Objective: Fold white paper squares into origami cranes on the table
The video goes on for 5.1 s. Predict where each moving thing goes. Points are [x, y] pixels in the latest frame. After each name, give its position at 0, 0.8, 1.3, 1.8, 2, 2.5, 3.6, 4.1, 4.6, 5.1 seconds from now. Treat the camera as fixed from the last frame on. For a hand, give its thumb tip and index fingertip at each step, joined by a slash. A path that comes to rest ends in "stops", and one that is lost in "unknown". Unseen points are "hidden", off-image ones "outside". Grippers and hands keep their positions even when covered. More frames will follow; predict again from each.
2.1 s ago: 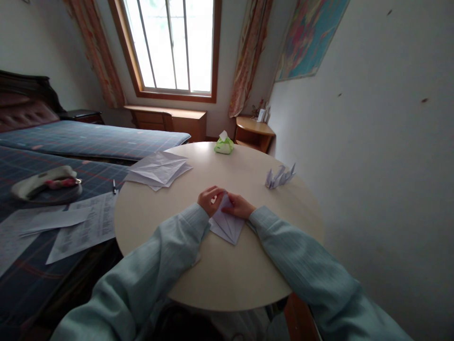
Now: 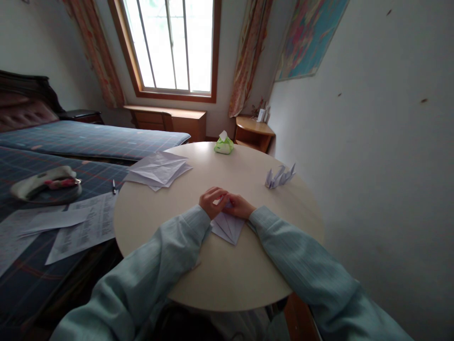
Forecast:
partly folded white origami paper: [228, 222] [230, 206] [227, 203] [231, 208] [232, 208] [232, 207] [224, 188] [227, 190] [227, 197] [227, 199]
left hand: [228, 195]/[229, 196] [223, 198]/[227, 191] [217, 196]/[219, 192] [227, 205]/[228, 196] [230, 207]/[228, 195] [229, 206]/[227, 195] [219, 183]/[228, 186] [218, 191]/[219, 182] [216, 200]/[223, 186] [232, 216]/[232, 196]
right hand: [223, 209]/[217, 201] [230, 198]/[228, 193] [232, 196]/[231, 187] [233, 196]/[230, 191] [233, 195]/[233, 187] [232, 195]/[238, 197] [232, 188]/[225, 192] [235, 186]/[237, 179] [236, 194]/[235, 185] [232, 196]/[228, 193]

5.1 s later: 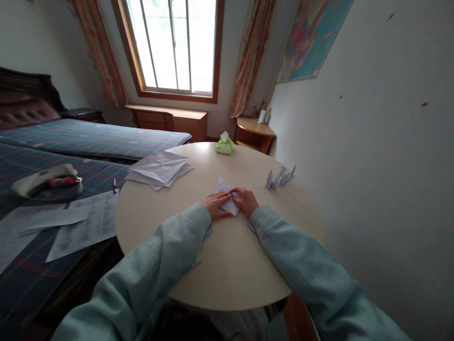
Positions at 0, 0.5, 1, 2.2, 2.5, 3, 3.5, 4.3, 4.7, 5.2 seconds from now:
partly folded white origami paper: [228, 199] [227, 200] [224, 197] [226, 194] [224, 193] stops
left hand: [232, 216]/[232, 196] [225, 197]/[227, 197] [213, 188]/[218, 182] [225, 205]/[228, 191] [224, 203]/[224, 192] [222, 201]/[222, 193] [223, 201]/[223, 188] stops

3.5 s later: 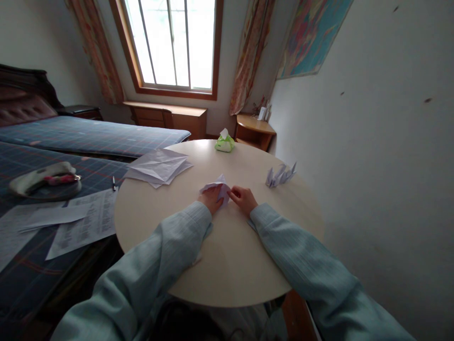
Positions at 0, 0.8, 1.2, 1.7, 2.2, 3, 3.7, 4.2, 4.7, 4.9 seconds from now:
right hand: [228, 193]/[232, 199] [227, 192]/[229, 198] [227, 193]/[231, 199] [229, 195]/[229, 198] [235, 192]/[227, 192] [233, 190]/[226, 189] [231, 196]/[227, 194] stops

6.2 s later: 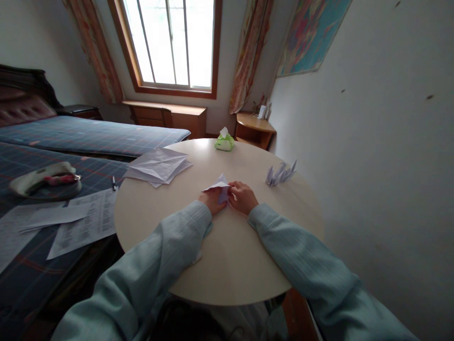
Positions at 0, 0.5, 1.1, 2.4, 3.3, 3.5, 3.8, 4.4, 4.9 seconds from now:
left hand: [226, 202]/[225, 189] [226, 201]/[225, 189] [224, 200]/[223, 188] [222, 200]/[223, 188] [222, 200]/[225, 187] [227, 198]/[227, 187] [229, 203]/[226, 188] [229, 210]/[227, 188] [229, 213]/[229, 191]

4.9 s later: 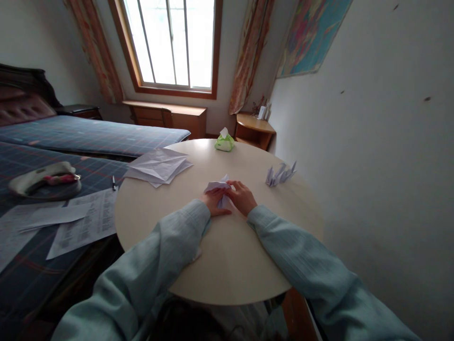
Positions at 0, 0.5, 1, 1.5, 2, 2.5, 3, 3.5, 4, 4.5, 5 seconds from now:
partly folded white origami paper: [222, 190] [223, 191] [222, 189] [224, 192] [222, 193] [220, 196] [221, 194] [222, 193] [221, 197] stops
left hand: [229, 213]/[229, 192] [223, 204]/[230, 191] [224, 203]/[227, 192] [227, 207]/[231, 194] [228, 198]/[227, 197] [228, 195]/[223, 197] [223, 188]/[224, 186] [222, 186]/[221, 181] [225, 190]/[223, 185] [226, 194]/[224, 186] [226, 197]/[223, 190]
right hand: [227, 193]/[224, 191] [228, 194]/[224, 191] [229, 192]/[223, 183] [227, 192]/[227, 185] [225, 198]/[223, 186] [222, 200]/[220, 191] [221, 203]/[221, 189] [221, 203]/[221, 192] [222, 201]/[221, 193] stops

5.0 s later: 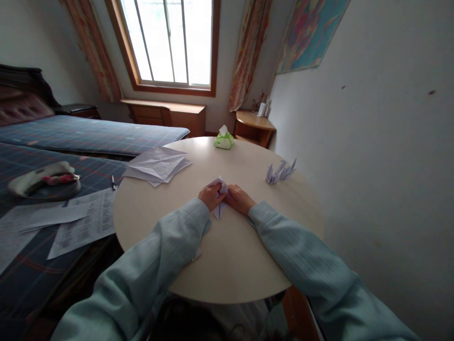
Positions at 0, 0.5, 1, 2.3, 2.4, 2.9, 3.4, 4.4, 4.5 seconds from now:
left hand: [225, 195]/[222, 188] [224, 192]/[222, 190] [223, 192]/[220, 192] [222, 186]/[221, 184] [221, 185]/[221, 184] [221, 185]/[221, 185] [222, 188]/[221, 187] [225, 193]/[220, 195] [225, 192]/[220, 194]

